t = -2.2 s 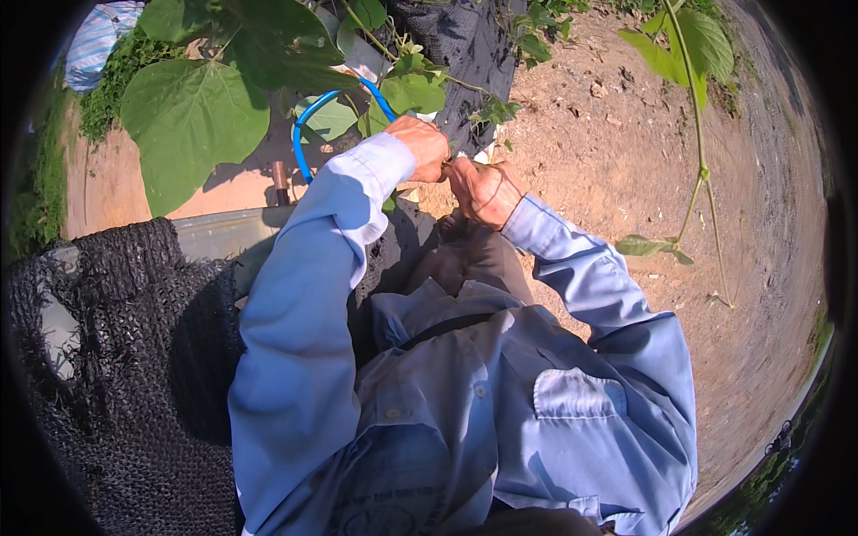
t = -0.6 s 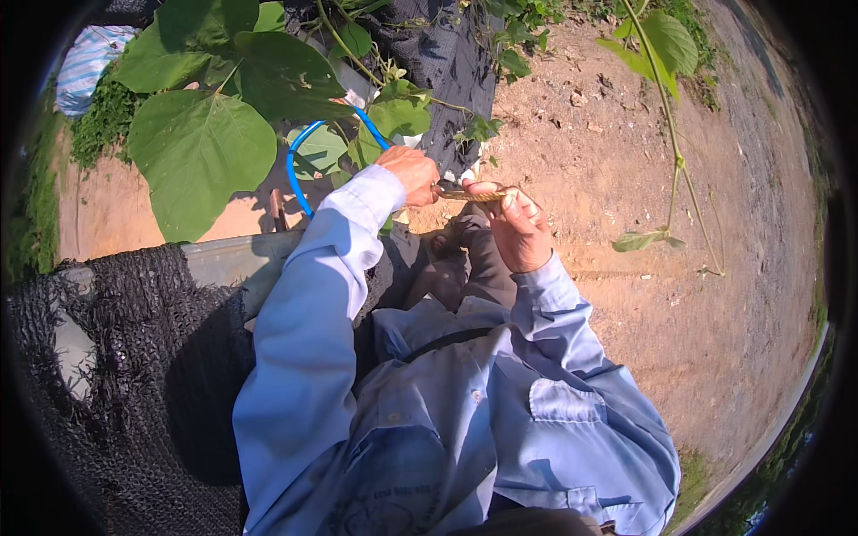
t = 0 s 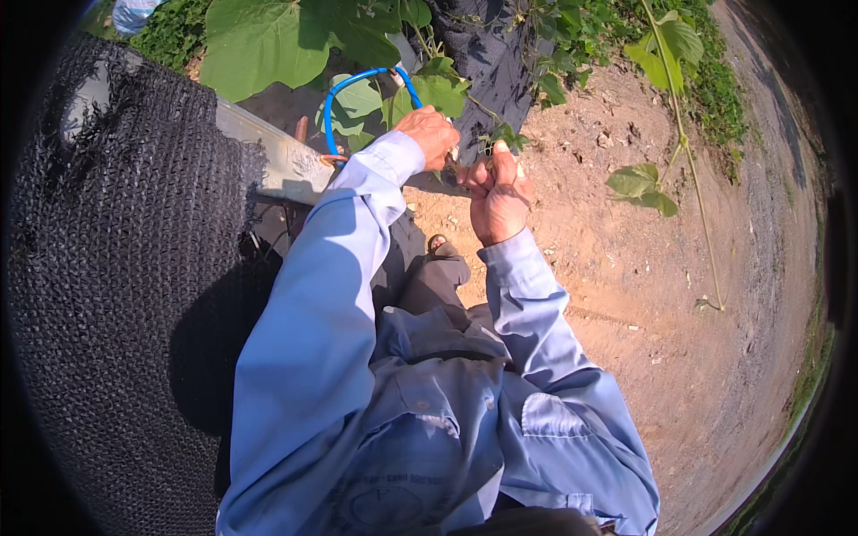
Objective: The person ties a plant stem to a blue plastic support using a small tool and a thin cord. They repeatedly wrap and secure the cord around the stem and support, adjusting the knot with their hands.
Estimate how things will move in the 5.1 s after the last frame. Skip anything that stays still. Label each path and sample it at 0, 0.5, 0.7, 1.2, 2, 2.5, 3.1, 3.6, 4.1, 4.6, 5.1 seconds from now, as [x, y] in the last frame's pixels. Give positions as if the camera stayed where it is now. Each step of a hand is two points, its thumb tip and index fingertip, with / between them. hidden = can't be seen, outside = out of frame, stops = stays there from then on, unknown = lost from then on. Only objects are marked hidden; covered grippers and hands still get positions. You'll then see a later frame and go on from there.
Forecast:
blue cable lock: [410, 90] [404, 90] [409, 94] [406, 97] [406, 95] [390, 95] [394, 94] [397, 95] [381, 108] [414, 104] [413, 106]
key with yellow cord: [457, 166] [442, 143] [469, 164] [453, 139] [449, 169] hidden hidden hidden [431, 199] [450, 175] [453, 170]
left hand: [437, 156]/[439, 148] [452, 147]/[449, 139] [453, 154]/[444, 149] [452, 159]/[446, 153] [429, 171]/[427, 163] [426, 170]/[417, 161] [421, 165]/[414, 162] [422, 176]/[419, 171] [417, 178]/[412, 176] [421, 125]/[408, 126] [446, 142]/[427, 153]
right hand: [504, 146]/[492, 167] [456, 95]/[462, 133] [519, 142]/[516, 173] [482, 108]/[487, 142] [445, 161]/[440, 179] [423, 176]/[416, 177] [411, 170]/[406, 172] [414, 172]/[406, 177] [429, 177]/[426, 188] [447, 180]/[450, 177] [452, 177]/[454, 178]

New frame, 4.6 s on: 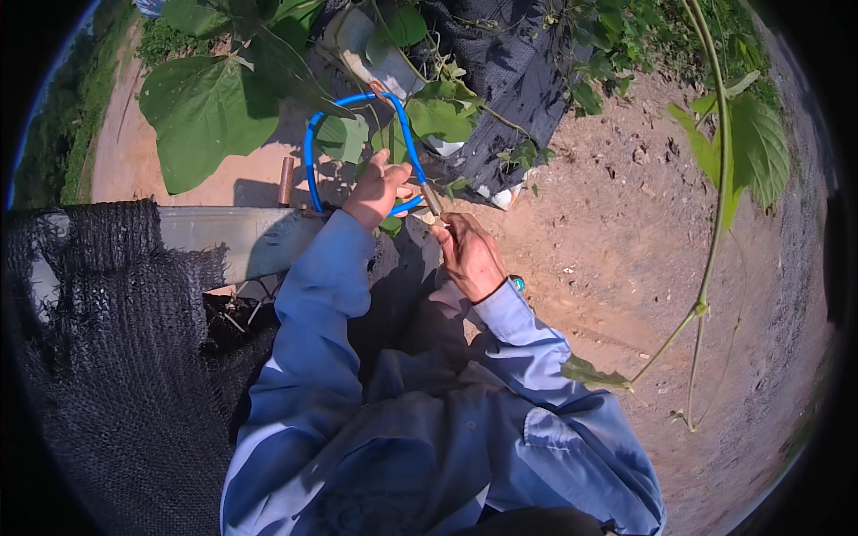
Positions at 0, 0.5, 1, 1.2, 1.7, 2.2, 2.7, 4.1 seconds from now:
key with yellow cord: [444, 222] [448, 215] [447, 213] [448, 214] [455, 205] [463, 204] stops
left hand: [414, 164]/[405, 158] [449, 175]/[428, 184] [445, 189]/[431, 188] [446, 182]/[433, 184] [428, 204]/[417, 192] [403, 149]/[434, 150] [420, 153]/[437, 159] [426, 159]/[439, 166]
right hand: [438, 231]/[444, 224] [446, 224]/[449, 224] [446, 224]/[449, 222] [450, 224]/[453, 224] [454, 213]/[465, 219] [467, 211]/[469, 207] [467, 207]/[470, 207] [469, 214]/[472, 206]

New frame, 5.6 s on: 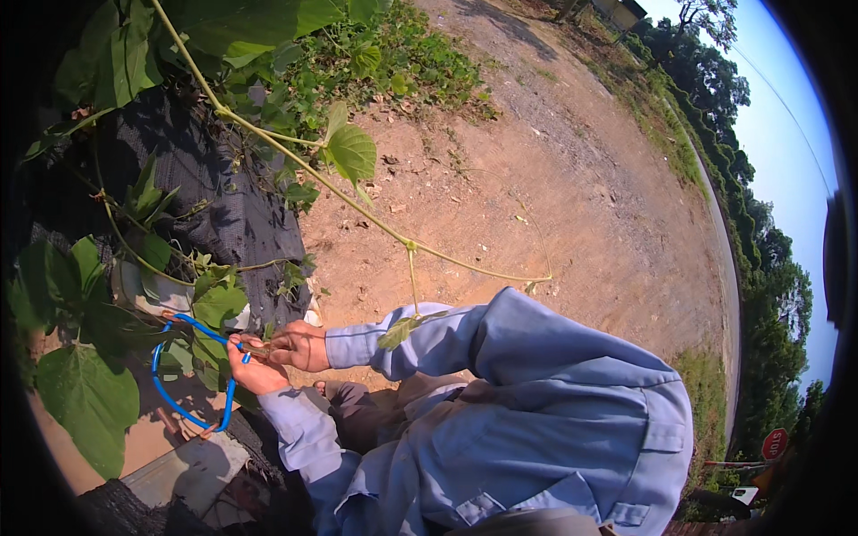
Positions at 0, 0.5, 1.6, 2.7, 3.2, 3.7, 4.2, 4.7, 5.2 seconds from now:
blue cable lock: [208, 332] [212, 328] [211, 328] [194, 345] [181, 328] [182, 320] [208, 325] [200, 320] [213, 327]
key with yellow cord: [272, 350] hidden [283, 332] [226, 337] [228, 331] [264, 353] [276, 358] [283, 368] [323, 393]
left hand: [228, 340]/[238, 338] [229, 340]/[239, 336] [230, 336]/[245, 334] [254, 354]/[208, 364] [240, 315]/[221, 314] [227, 300]/[213, 318] [286, 383]/[273, 375] [231, 310]/[239, 335] [240, 331]/[249, 335]
right hand: [281, 360]/[277, 352] [282, 357]/[281, 352] [284, 352]/[287, 348] [237, 340]/[240, 332] [236, 337]/[227, 326] [239, 336]/[234, 311] [241, 335]/[239, 340] [274, 335]/[269, 353] [283, 358]/[288, 371]

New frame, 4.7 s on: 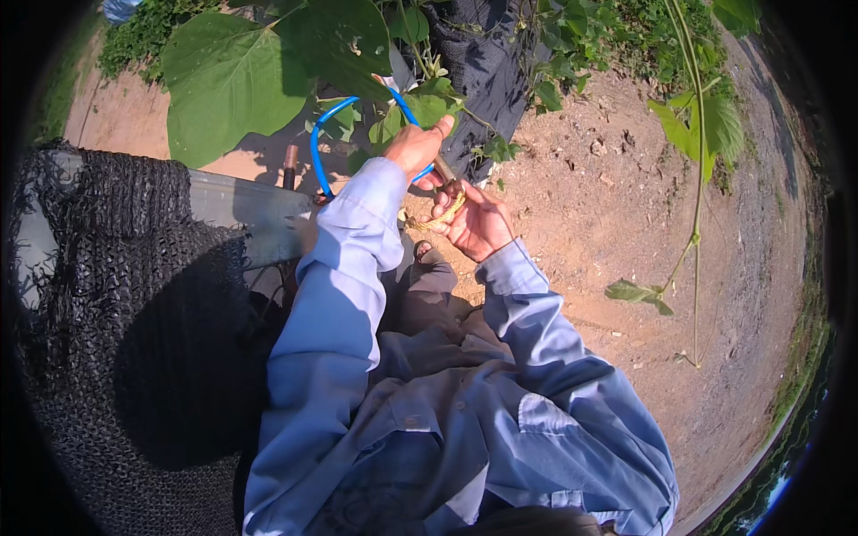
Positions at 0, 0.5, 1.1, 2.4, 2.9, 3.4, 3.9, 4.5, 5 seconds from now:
blue cable lock: [406, 111] [408, 126] [414, 126] [409, 128] [410, 140] [377, 173] [389, 174] [400, 121] [397, 119]
key with yellow cord: [448, 212] [459, 262] [450, 233] [457, 199] [478, 205] [451, 202] stops
left hand: [442, 127]/[426, 153] [430, 150]/[434, 160] [438, 150]/[427, 168] [455, 206]/[472, 203] [449, 200]/[463, 193] [452, 192]/[464, 196] [448, 197]/[466, 201] [451, 197]/[464, 199] [439, 201]/[458, 203]
right hand: [467, 179]/[448, 189] [455, 204]/[449, 218] [460, 208]/[442, 219] [410, 181]/[409, 190] [418, 141]/[401, 125] [414, 195]/[431, 173] [417, 195]/[431, 170] [420, 198]/[432, 170] [417, 199]/[424, 176]

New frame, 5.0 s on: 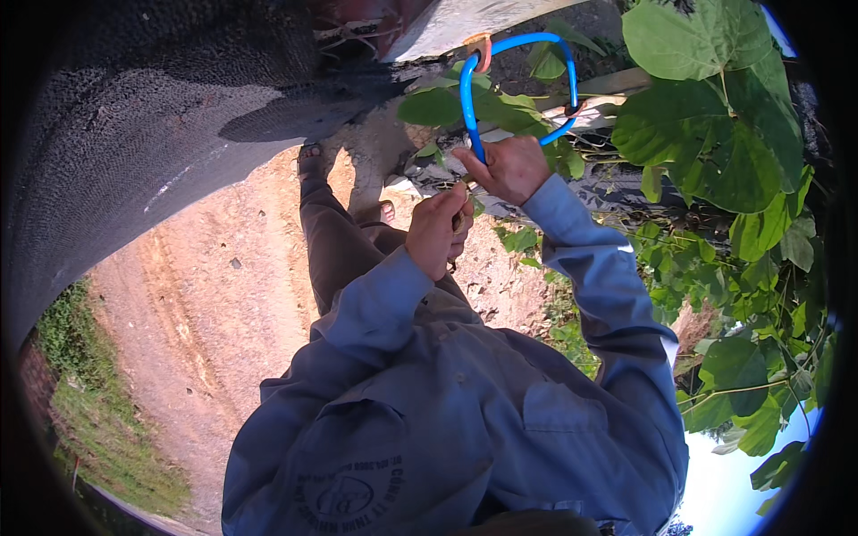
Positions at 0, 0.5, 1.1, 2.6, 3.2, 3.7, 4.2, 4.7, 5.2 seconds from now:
blue cable lock: [555, 134] [555, 135] [544, 150] [535, 143] [541, 147] [537, 148] [532, 150] [536, 150] [549, 151]
key with yellow cord: [464, 198] [466, 196] [473, 207] [436, 215] [480, 212] [484, 213] [471, 217] [449, 258] [407, 233]
left hand: [463, 188]/[467, 212] [476, 204]/[476, 220] [470, 210]/[458, 213] [516, 152]/[508, 170] [520, 157]/[518, 174] [526, 173]/[512, 182] [518, 177]/[508, 182] [521, 175]/[504, 189] [473, 200]/[514, 165]
right hand: [458, 160]/[481, 162] [462, 165]/[492, 176] [493, 201]/[484, 197] [466, 210]/[457, 207] [467, 219]/[480, 216] [467, 220]/[475, 219] [462, 223]/[461, 225] [490, 229]/[473, 220] [468, 196]/[456, 207]

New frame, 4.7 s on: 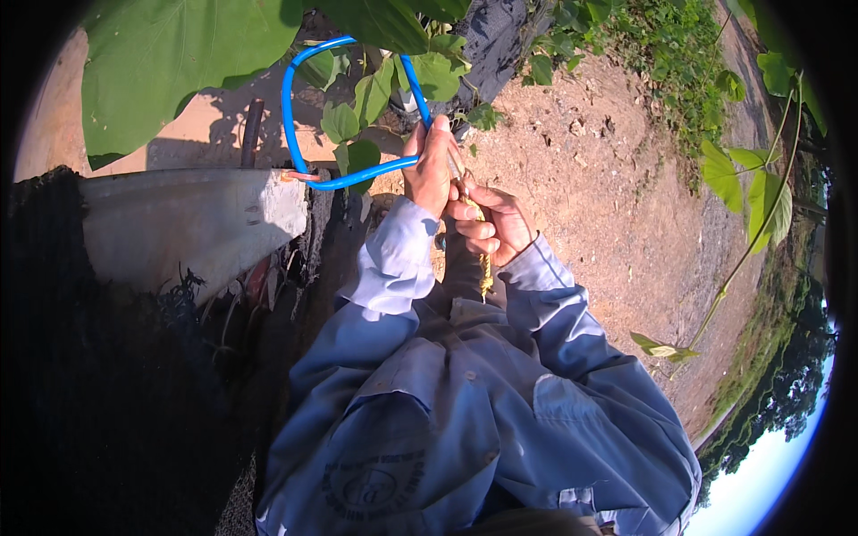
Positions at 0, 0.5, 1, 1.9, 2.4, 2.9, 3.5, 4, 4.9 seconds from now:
blue cable lock: [417, 94] [419, 87] [377, 104] [397, 89] [443, 81] [430, 76] [412, 65] [421, 76] [425, 96]
key with yellow cord: [480, 234] [445, 256] [420, 254] [486, 222] [519, 215] [501, 214] [492, 204] [500, 205] [479, 219]
left hand: [438, 120]/[448, 138] [441, 188]/[427, 122] [387, 130]/[391, 157] [427, 151]/[415, 160] [430, 119]/[462, 135] [456, 91]/[454, 119] [447, 62]/[447, 90] [459, 77]/[461, 107] [440, 134]/[467, 140]
right hand: [474, 182]/[459, 195] [439, 186]/[442, 204] [424, 187]/[424, 204] [494, 230]/[475, 225] [565, 226]/[533, 250] [530, 213]/[515, 237] [526, 212]/[521, 236] [532, 211]/[532, 237] [501, 251]/[487, 249]

